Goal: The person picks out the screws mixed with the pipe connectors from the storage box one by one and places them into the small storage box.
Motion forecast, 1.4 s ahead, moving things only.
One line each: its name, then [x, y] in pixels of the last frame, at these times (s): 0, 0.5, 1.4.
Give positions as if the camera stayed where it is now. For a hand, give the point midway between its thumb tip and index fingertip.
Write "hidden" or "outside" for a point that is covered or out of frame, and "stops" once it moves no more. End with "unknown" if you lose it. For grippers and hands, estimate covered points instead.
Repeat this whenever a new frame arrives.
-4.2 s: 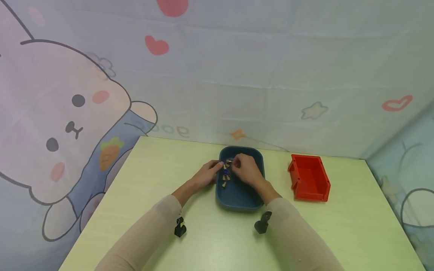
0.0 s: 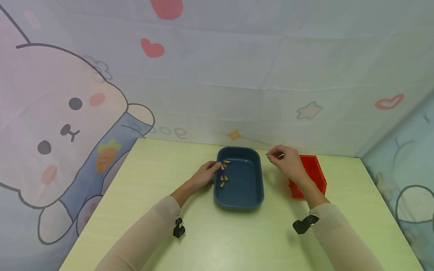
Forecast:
small dark screw: [267, 155] [272, 153] [285, 154]
right hand: [263, 155] [268, 154] [281, 155]

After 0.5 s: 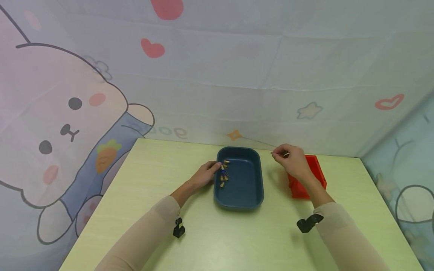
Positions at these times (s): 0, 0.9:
small dark screw: [272, 153] [285, 154]
right hand: [268, 154] [281, 155]

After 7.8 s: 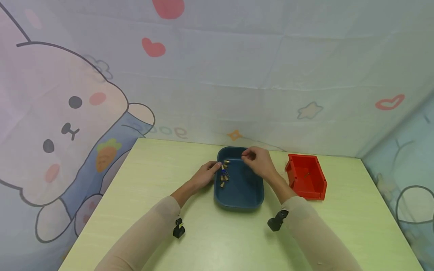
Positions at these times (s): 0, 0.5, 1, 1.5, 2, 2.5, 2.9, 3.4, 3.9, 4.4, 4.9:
right hand: [239, 156] [235, 158] [230, 159] [226, 160] [225, 162] [225, 165] [225, 167] [226, 169] stops

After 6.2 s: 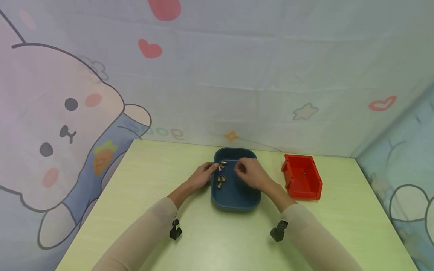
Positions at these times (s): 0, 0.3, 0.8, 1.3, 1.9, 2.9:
small dark screw: [236, 169] [238, 172] [239, 174] [239, 176] [254, 170] [272, 162]
right hand: [233, 168] [235, 171] [236, 173] [238, 174] [252, 169] [270, 163]

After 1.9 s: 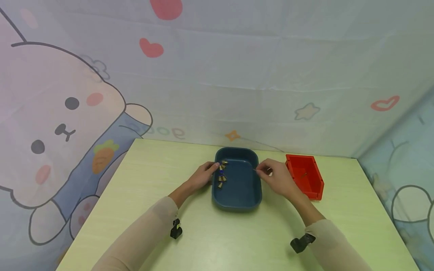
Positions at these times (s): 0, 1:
small dark screw: [255, 170] [273, 162]
right hand: [253, 169] [271, 163]

